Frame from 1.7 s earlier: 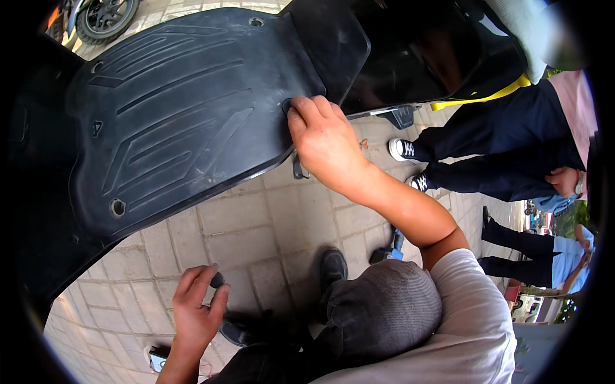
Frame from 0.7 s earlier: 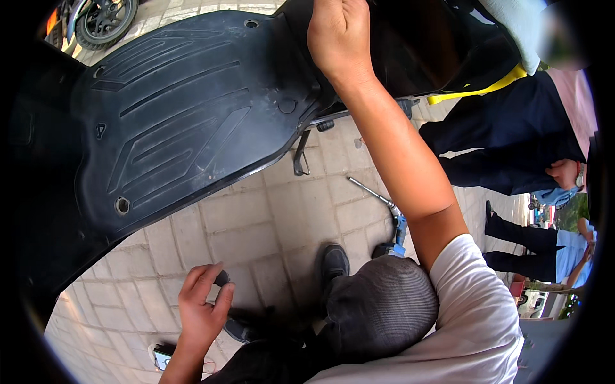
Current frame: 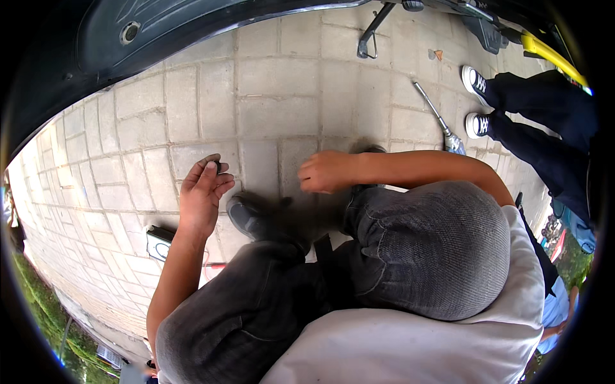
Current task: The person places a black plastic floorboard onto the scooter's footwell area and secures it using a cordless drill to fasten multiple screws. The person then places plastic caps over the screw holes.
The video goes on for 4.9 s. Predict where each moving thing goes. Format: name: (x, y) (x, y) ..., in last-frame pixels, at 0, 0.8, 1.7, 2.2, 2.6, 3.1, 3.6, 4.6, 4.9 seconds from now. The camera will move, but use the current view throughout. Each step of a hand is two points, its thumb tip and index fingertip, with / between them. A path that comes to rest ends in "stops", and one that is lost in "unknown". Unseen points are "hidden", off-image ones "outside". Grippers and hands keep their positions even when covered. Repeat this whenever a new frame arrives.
round black plastic cap: (285, 202) (264, 114) (149, 68) (138, 34) (141, 32) hidden hidden hidden (101, 39)
round black plastic cap: (217, 167) (191, 170) (157, 71) hidden hidden hidden hidden hidden hidden
left hand: (211, 163)/(218, 155) (174, 181)/(194, 148) (162, 84)/(172, 65) (185, 93)/(191, 74) (198, 98)/(204, 79) (210, 108)/(217, 88) (205, 115)/(213, 95) (179, 132)/(190, 110) (176, 135)/(188, 110)
right hand: (311, 189)/(309, 185) (270, 114)/(265, 111) (147, 78)/(142, 65) (159, 42)/(153, 37) (161, 42)/(147, 34) unknown

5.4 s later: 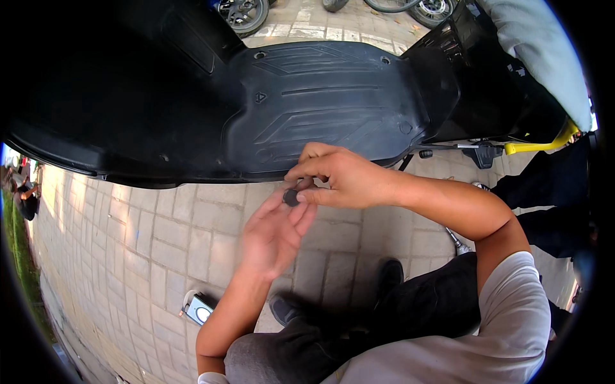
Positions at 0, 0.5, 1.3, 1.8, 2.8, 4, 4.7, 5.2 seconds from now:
round black plastic cap: (291, 197) (288, 147) hidden hidden hidden hidden hidden hidden
left hand: (281, 203)/(296, 180) (281, 149)/(291, 140) (317, 138)/(304, 116) unknown
right hand: (305, 198)/(294, 187) (299, 165)/(294, 145) (265, 64)/(264, 62) (267, 66)/(263, 64) (267, 11)/(267, 1) (410, 264)/(419, 245) (399, 271)/(411, 247) (363, 326)/(365, 310)

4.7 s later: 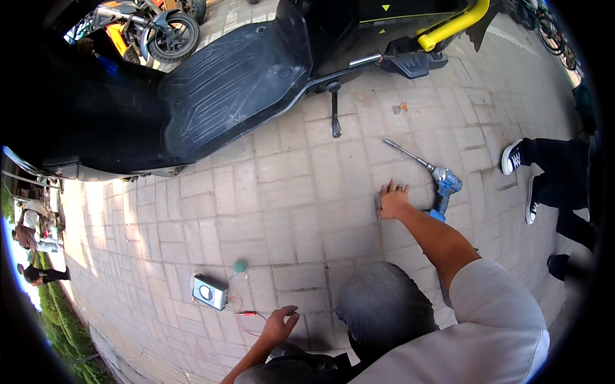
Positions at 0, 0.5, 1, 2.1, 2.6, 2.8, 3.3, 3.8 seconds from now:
green ball-handled screwdriver: (239, 267) (239, 267) (239, 267) (202, 329) (201, 330) (201, 330) (201, 331) (201, 307)
left hand: (298, 318)/(296, 309) (296, 343)/(297, 336) (260, 325)/(258, 319) (206, 330)/(198, 329) unknown
right hand: (379, 214)/(386, 186) (353, 278)/(352, 260) (342, 327)/(348, 316) (307, 306)/(303, 292) (294, 298)/(279, 275) (296, 298)/(281, 275) (296, 299)/(286, 283) (342, 286)/(341, 279)

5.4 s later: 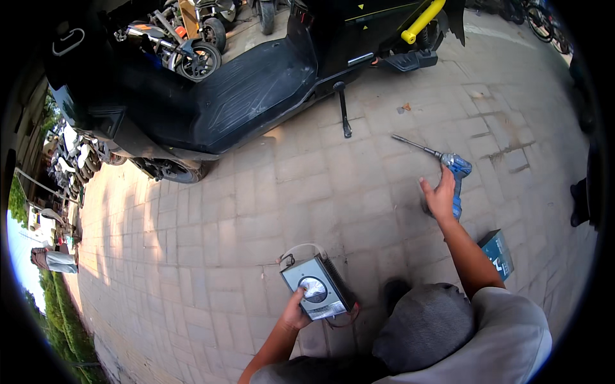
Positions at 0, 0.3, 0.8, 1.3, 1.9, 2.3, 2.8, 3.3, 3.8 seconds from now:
analog battery tester with red lead: (315, 289) (318, 283) (321, 280) (310, 282) (282, 268) (278, 266) (246, 287) (159, 312) (88, 358)
blue cordless drill: (457, 175) (454, 177) (376, 227) (313, 290) (284, 294) (281, 295) (259, 305) (166, 340) hidden
teal and black battery: (494, 255) (494, 255) (494, 255) (494, 255) (493, 259) (504, 253) (518, 236) (465, 247) (377, 296)
left hand: (300, 284)/(318, 281) (308, 285)/(319, 278) (312, 279)/(313, 275) (279, 291)/(307, 278) (249, 283)/(272, 269) (244, 279)/(269, 265) (219, 301)/(251, 277) (141, 336)/(162, 308) unknown
right hand: (422, 186)/(441, 172) (446, 185)/(453, 186) (378, 255)/(382, 243) (326, 304)/(330, 285) (469, 276)/(497, 250) (501, 249)/(517, 232) (522, 240)/(526, 232) (478, 262)/(491, 231) (420, 331)/(425, 267)

